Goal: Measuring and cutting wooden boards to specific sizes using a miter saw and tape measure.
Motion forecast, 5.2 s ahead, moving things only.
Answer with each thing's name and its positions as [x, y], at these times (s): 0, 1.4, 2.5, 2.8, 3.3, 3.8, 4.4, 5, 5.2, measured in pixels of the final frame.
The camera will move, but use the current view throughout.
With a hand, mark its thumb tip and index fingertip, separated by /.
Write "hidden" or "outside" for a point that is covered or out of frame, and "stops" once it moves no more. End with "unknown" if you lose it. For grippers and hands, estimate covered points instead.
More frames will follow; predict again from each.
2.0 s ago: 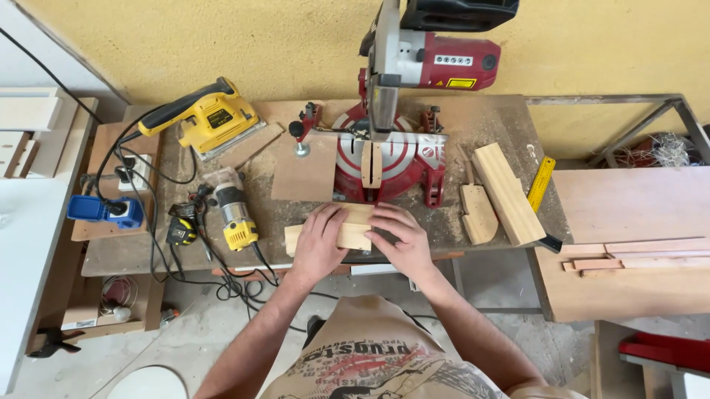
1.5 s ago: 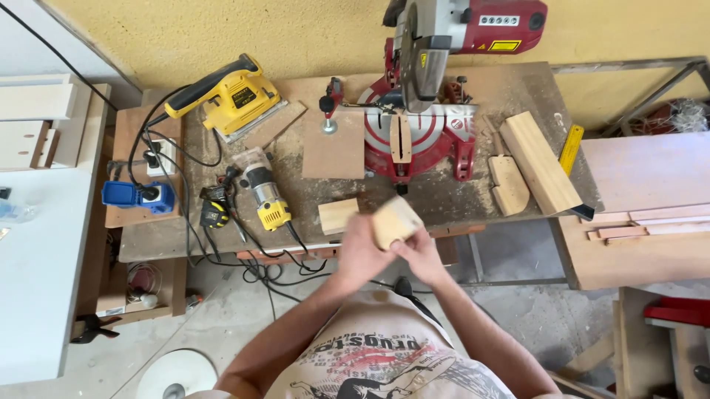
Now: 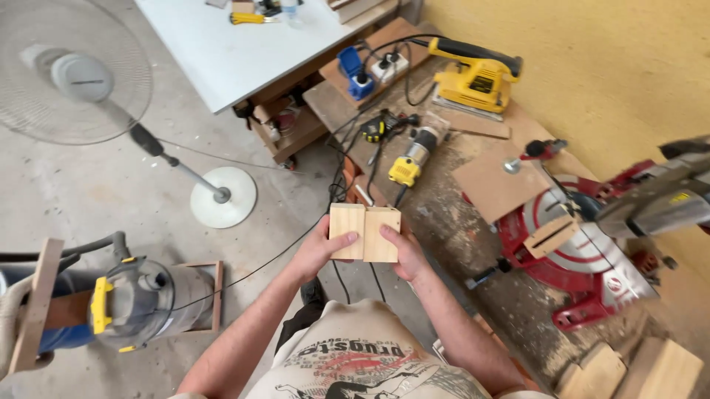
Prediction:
short wooden block with a knot on its end: [382, 235] [289, 222] [352, 240] [360, 242] [362, 243] [359, 241] [364, 247] [421, 228] [435, 221]
short wooden block: [347, 232] [253, 208] [313, 220] [321, 222] [326, 224] [323, 223] [325, 226] [339, 215] [360, 216]
left hand: [360, 236]/[348, 224] [233, 209]/[239, 195] [310, 227]/[311, 207] [321, 228]/[324, 207] [328, 226]/[329, 209] [324, 223]/[322, 209] [328, 228]/[323, 213] [333, 217]/[349, 200] [350, 200]/[374, 208]
right hand: [380, 226]/[384, 211] [270, 210]/[290, 194] [346, 229]/[367, 213] [356, 232]/[375, 215] [359, 235]/[377, 216] [354, 232]/[370, 212] [358, 240]/[375, 222] [399, 231]/[434, 226] [417, 228]/[451, 220]

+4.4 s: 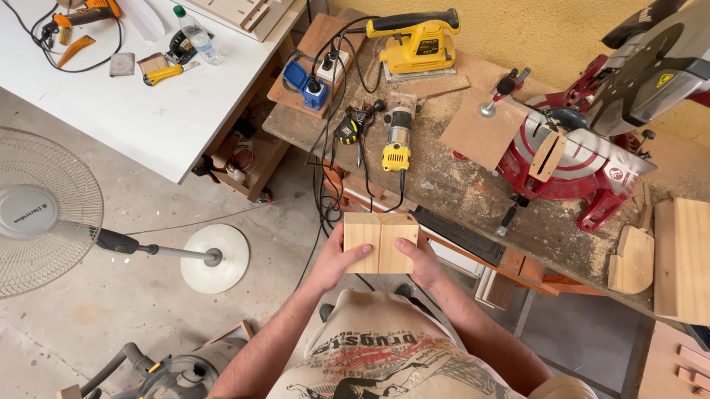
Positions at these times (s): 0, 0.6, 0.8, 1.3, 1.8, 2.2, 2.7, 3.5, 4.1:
short wooden block with a knot on its end: [398, 244] [441, 202] [447, 190] [458, 186] [461, 183] stops
short wooden block: [362, 244] [374, 228] [399, 219] [444, 191] [484, 186] [559, 166] [609, 194] [555, 124] [557, 130]
left hand: [376, 245]/[361, 233] [380, 233]/[381, 210] [388, 210]/[410, 207] [448, 219]/[440, 171] [477, 186]/[475, 152] [542, 174]/[551, 127] [575, 173]/[579, 168] [530, 141]/[551, 106] [559, 148]/[561, 118]
right hand: [396, 241]/[400, 217] [428, 215]/[454, 195] [439, 205]/[463, 183] [469, 203]/[477, 170] [499, 193]/[503, 188] [583, 167]/[572, 175] [635, 200]/[618, 203] [554, 134]/[559, 141] [558, 143]/[576, 135]

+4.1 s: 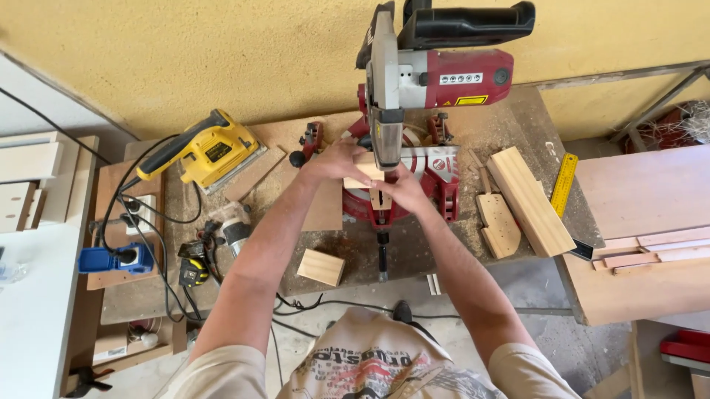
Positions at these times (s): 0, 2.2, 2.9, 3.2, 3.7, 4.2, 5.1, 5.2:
miter saw head with black handle: [422, 73] [444, 100] [450, 136] [446, 144] [447, 152] [446, 161] [446, 118] [438, 100]
left hand: [375, 190]/[366, 154] [339, 181]/[352, 148] [343, 181]/[352, 155] [350, 180]/[353, 155] [351, 178]/[353, 153] [353, 180]/[352, 154] [335, 179]/[351, 150] [333, 182]/[349, 150]
right hand: [370, 186]/[383, 166] [426, 86]/[452, 89] [422, 159]/[438, 149] [421, 179]/[432, 162] [427, 189]/[433, 172] [423, 209]/[424, 194] [424, 123]/[433, 119] [431, 95]/[432, 79]

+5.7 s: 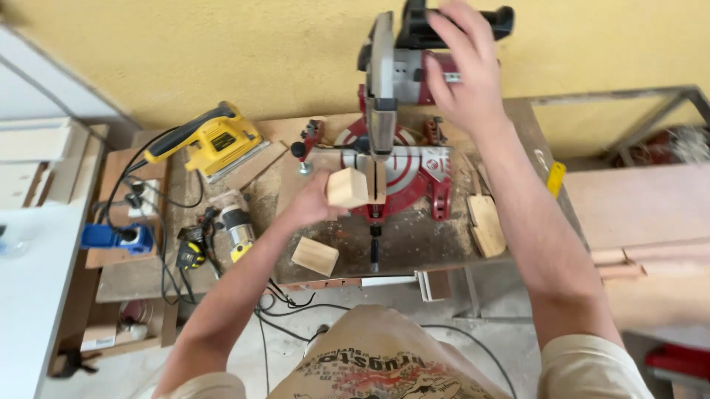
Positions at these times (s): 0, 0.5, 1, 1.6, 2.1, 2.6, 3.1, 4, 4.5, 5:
short wooden block with a knot on its end: [315, 256] [315, 256] [308, 260] outside outside [238, 375] [224, 358] [208, 373] outside outside
short wooden block: [347, 188] [301, 290] [241, 375] outside outside outside [194, 397] outside outside outside
left hand: [344, 214]/[337, 178] [328, 299]/[314, 274] [264, 391]/[238, 366] outside outside outside outside/[202, 387] outside outside outside
right hand: [434, 49]/[431, 18] [306, 292]/[302, 262] [309, 281]/[320, 249] outside/[236, 395] outside/[247, 384] [238, 380]/[239, 358] [223, 356]/[232, 347] [219, 388]/[200, 355] outside/[180, 395] outside/[169, 380]

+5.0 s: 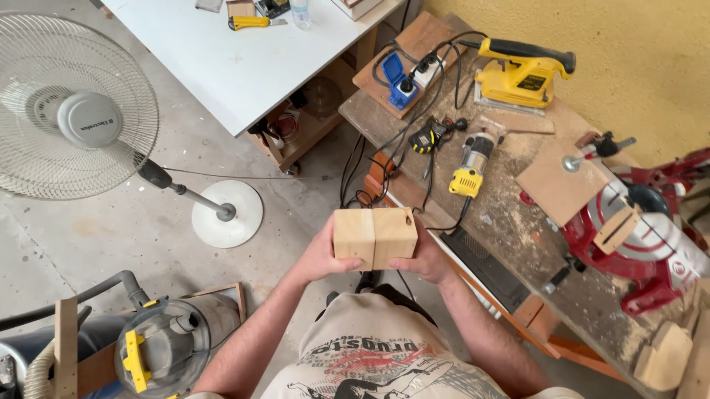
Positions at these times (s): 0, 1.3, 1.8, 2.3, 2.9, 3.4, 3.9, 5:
short wooden block with a knot on its end: [395, 236] [325, 100] [290, 66] [279, 35] [272, 23] [276, 25] [284, 29] [272, 20]
short wooden block: [354, 237] [285, 109] [238, 59] [250, 24] [245, 18] stops
left hand: [367, 267]/[356, 220] [273, 98]/[294, 109] [241, 64]/[234, 53] [249, 39]/[244, 12] [240, 36]/[235, 11] [240, 39]/[237, 13] [230, 31]/outside [240, 39]/outside
right hand: [388, 269]/[396, 214] [345, 85]/[307, 90] [285, 67]/[302, 61] [275, 46]/[288, 26] [271, 34]/[286, 13] [273, 37]/[288, 18] [279, 40]/[297, 23] [274, 35]/[290, 6]

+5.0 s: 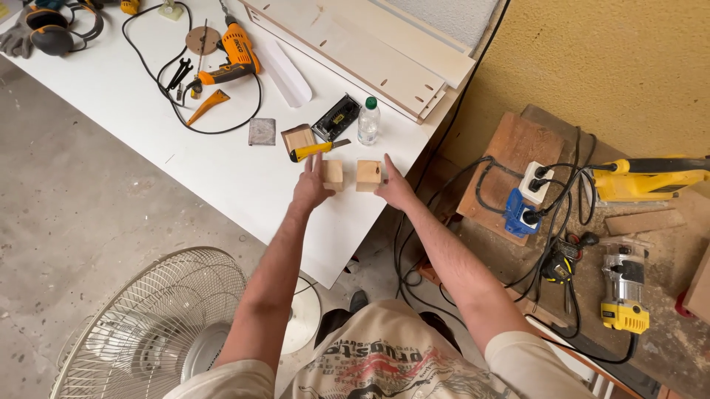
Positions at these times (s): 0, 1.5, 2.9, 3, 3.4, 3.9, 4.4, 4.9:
left hand: [332, 196]/[319, 152] outside outside outside outside outside outside outside
right hand: [377, 192]/[386, 156] outside outside outside outside outside outside outside

